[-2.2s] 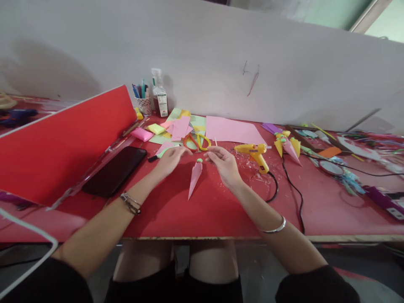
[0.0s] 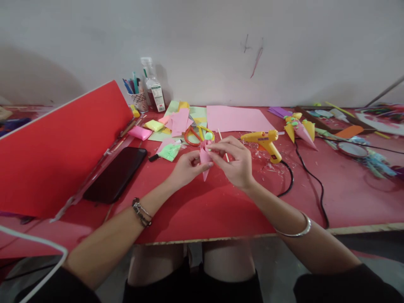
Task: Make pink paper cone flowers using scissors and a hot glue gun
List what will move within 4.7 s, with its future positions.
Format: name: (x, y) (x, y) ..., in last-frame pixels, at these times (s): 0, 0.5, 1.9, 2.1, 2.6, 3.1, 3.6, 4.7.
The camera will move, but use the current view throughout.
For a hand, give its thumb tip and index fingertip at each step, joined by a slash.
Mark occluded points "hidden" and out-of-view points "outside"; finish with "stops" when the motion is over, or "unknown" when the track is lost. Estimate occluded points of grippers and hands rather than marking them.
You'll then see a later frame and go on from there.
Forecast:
pink paper cone flower with green top: (205, 159) (204, 156) (204, 153) (203, 151) (202, 150) (199, 147) (201, 151) (205, 157)
left hand: (215, 163)/(212, 162) (212, 159)/(204, 165) (211, 158)/(205, 165) (209, 155)/(213, 157) (209, 153)/(216, 154) (203, 149)/(212, 150) (209, 155)/(209, 161) (212, 162)/(208, 166)
right hand: (211, 153)/(204, 150) (213, 150)/(204, 146) (222, 143)/(220, 141) (215, 146)/(210, 145) (204, 160)/(199, 152) (214, 146)/(207, 147) (216, 146)/(214, 141) (216, 145)/(214, 141)

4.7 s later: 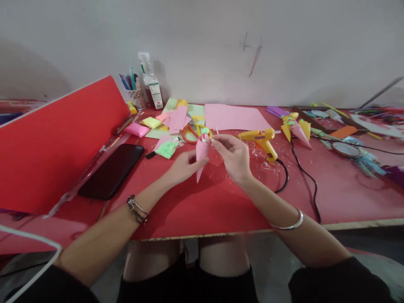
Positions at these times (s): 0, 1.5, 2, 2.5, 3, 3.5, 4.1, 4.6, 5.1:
pink paper cone flower with green top: (202, 154) (203, 155) (203, 156) (202, 156) (198, 162) (204, 166) stops
plastic bag of green clay: (167, 149) (167, 149) (167, 149) (167, 149) (167, 149) (169, 146) (192, 151) (190, 155) (191, 161)
left hand: (209, 159)/(205, 163) (210, 163)/(204, 166) (210, 165)/(203, 167) (209, 166)/(203, 168) (205, 163)/(206, 180) (179, 145)/(171, 140) (199, 155)/(198, 140) (200, 163)/(197, 144) (202, 162)/(203, 144)
right hand: (213, 142)/(211, 138) (212, 142)/(209, 146) (211, 144)/(210, 148) (217, 138)/(211, 141) (202, 161)/(192, 154) (198, 162)/(200, 158) (204, 152)/(200, 149) (200, 156)/(198, 154) (197, 162)/(194, 162)

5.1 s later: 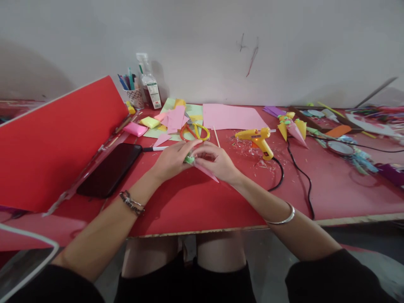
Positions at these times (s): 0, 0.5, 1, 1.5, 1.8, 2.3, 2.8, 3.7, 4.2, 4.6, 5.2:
pink paper cone flower with green top: (205, 170) (205, 170) (205, 170) (205, 170) (205, 170) (205, 170) (199, 160) (193, 143) (190, 148) (192, 152) (196, 157)
plastic bag of green clay: (189, 159) (189, 157) (182, 149) (170, 147) (171, 147) (170, 145) (171, 144) (166, 150) stops
left hand: (199, 161)/(201, 143) (200, 160)/(199, 143) (190, 151)/(188, 135) (175, 147)/(169, 138) (174, 150)/(169, 138) (175, 140)/(178, 135) (177, 141)/(180, 140) (196, 146)/(196, 147) (189, 146)/(191, 149) (193, 150)/(196, 152) (200, 155)/(203, 156)
right hand: (195, 160)/(191, 160) (196, 158)/(195, 160) (206, 144)/(206, 143) (204, 144)/(204, 145) (204, 144)/(202, 142) (203, 150)/(195, 150) (196, 163)/(200, 166) (199, 148)/(194, 153) (204, 145)/(204, 145) (205, 144)/(204, 141) (202, 149)/(202, 148)

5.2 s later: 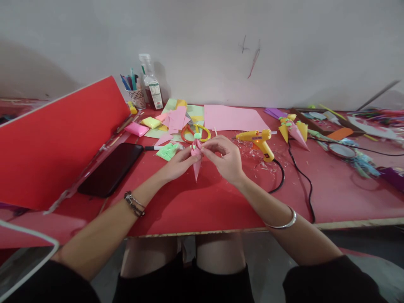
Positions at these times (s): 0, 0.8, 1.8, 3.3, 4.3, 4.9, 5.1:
pink paper cone flower with green top: (197, 157) (198, 158) (198, 159) (199, 165) (203, 172) stops
plastic bag of green clay: (168, 151) (168, 151) (168, 151) (173, 148) (193, 151) (175, 145) (175, 146)
left hand: (201, 155)/(203, 156) (202, 157)/(206, 155) (203, 158)/(207, 157) (175, 152)/(171, 141) (197, 154)/(203, 138) (173, 145)/(176, 133) (174, 147)/(177, 137)
right hand: (203, 150)/(202, 149) (206, 146)/(203, 146) (204, 145)/(207, 148) (193, 163)/(200, 144) (201, 152)/(200, 153) (204, 146)/(207, 147) (204, 145)/(204, 149)

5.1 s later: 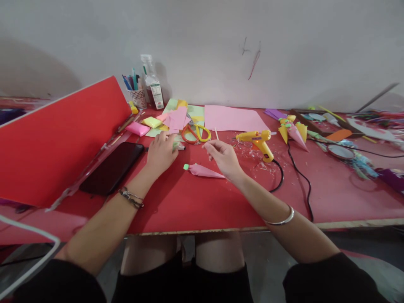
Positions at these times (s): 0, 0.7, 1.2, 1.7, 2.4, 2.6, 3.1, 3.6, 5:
pink paper cone flower with green top: (203, 171) (203, 171) (204, 170) (201, 162) (194, 157) (191, 163) (186, 154) hidden (192, 172)
plastic bag of green clay: (176, 146) (171, 147) (165, 148) stops
left hand: (175, 147)/(177, 137) (189, 154)/(196, 147) (195, 175)/(201, 165) (199, 164)/(199, 158) (194, 144)/(191, 149) (194, 146)/(194, 149) (197, 151)/(189, 140) unknown
right hand: (204, 145)/(204, 149) (207, 141)/(206, 147) (208, 144)/(204, 142) (207, 145)/(201, 144) (203, 149)/(196, 147) (203, 150)/(197, 148) (205, 149)/(199, 146) (202, 150)/(201, 148) (199, 152)/(192, 153)

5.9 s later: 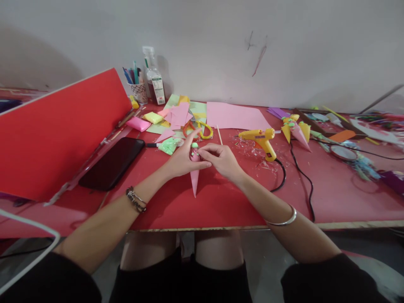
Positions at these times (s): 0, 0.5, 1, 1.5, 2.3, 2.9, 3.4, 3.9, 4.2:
pink paper cone flower with green top: (194, 170) (194, 168) (194, 168) (198, 164) (206, 162) stops
plastic bag of green clay: (169, 146) (169, 146) (169, 146) (169, 146) (189, 144) (192, 147) (195, 150) (196, 149) (190, 144)
left hand: (212, 165)/(206, 129) (209, 153)/(200, 123) (200, 143)/(195, 123) (190, 134)/(190, 122) (191, 148)/(197, 136) (195, 150)/(200, 143) (198, 152)/(202, 145) (199, 152)/(203, 143) (192, 147)/(196, 138)
right hand: (199, 153)/(196, 157) (200, 148)/(196, 145) (192, 164)/(191, 146) (195, 161)/(195, 152) (198, 157)/(204, 142) (200, 152)/(197, 150) (197, 154)/(198, 153) (207, 143)/(209, 146) (213, 136)/(213, 144)

